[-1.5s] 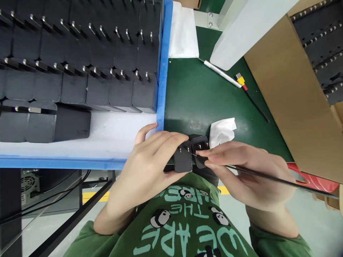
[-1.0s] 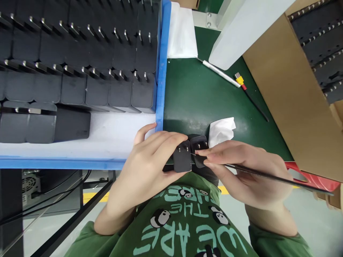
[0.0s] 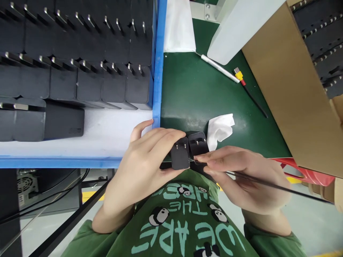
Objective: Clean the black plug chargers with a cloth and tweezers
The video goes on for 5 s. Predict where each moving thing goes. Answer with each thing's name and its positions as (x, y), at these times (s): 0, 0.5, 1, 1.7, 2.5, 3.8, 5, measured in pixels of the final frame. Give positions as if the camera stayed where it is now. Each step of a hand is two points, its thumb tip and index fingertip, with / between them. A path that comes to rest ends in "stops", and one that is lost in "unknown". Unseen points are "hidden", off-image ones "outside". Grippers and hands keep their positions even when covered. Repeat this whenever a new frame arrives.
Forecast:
black tweezers: (251, 179) (251, 180) (252, 181) (252, 181) (253, 181) (254, 186) (253, 184)

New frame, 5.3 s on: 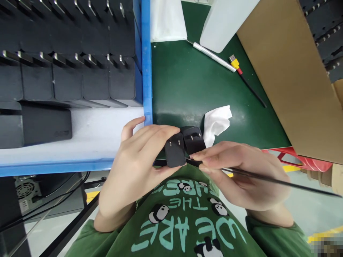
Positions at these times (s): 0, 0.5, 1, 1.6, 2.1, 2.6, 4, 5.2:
black tweezers: (252, 175) (251, 174) (251, 174) (251, 174) (251, 174) (246, 174) (237, 196) (235, 194)
right hand: (203, 164)/(204, 170) (203, 164)/(206, 170) (203, 165)/(205, 169) (203, 166)/(203, 171) (203, 165)/(205, 169) (205, 166)/(204, 170) (203, 179)/(203, 189) (201, 175)/(200, 187)

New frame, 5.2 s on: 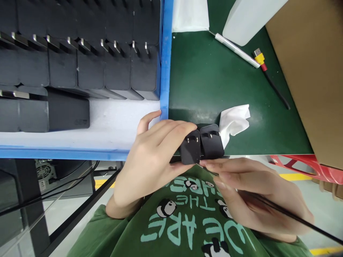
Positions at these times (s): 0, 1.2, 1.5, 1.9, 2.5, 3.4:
black tweezers: (260, 199) (259, 199) (259, 199) (259, 201) (258, 200) (255, 211)
right hand: (218, 175)/(219, 187) (219, 175)/(219, 190) (217, 175)/(216, 188) (218, 176)/(218, 186) (217, 175)/(218, 188) (222, 182)/(223, 185)

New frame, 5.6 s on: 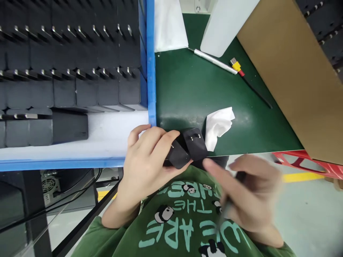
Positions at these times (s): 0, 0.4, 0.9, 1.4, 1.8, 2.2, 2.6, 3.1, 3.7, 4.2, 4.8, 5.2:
black tweezers: hidden (223, 198) (200, 210) (199, 194) (233, 215) (245, 178) (237, 180) (237, 177) stops

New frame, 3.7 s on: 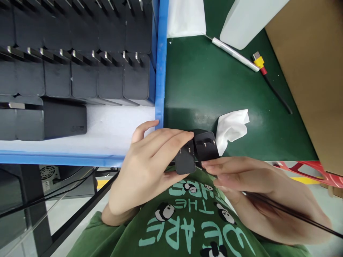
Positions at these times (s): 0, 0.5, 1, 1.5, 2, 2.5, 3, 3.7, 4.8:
black tweezers: (260, 198) (259, 197) (259, 197) (258, 195) (259, 196) (263, 195) (265, 197) (268, 198) (267, 191)
right hand: (220, 179)/(217, 187) (219, 178)/(217, 187) (219, 179)/(217, 186) (219, 180)/(216, 185) (220, 179)/(217, 186) (223, 178)/(220, 186) (224, 180)/(220, 188) (222, 178)/(220, 187) (221, 176)/(223, 182)

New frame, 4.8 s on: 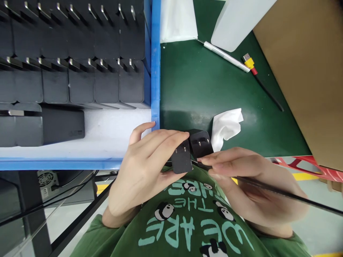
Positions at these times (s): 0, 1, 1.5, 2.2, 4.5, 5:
black tweezers: (256, 184) (257, 179) (245, 130) (237, 97) stops
crumpled white cloth: (226, 126) (226, 126) (226, 126) (223, 165) (202, 172) hidden
left hand: (186, 157)/(194, 139) (186, 156)/(194, 140) (184, 158)/(188, 140) (192, 164)/(188, 142) (182, 155)/(189, 137) (178, 156)/(185, 138)
right hand: (217, 173)/(217, 178) (215, 170)/(217, 171) unknown

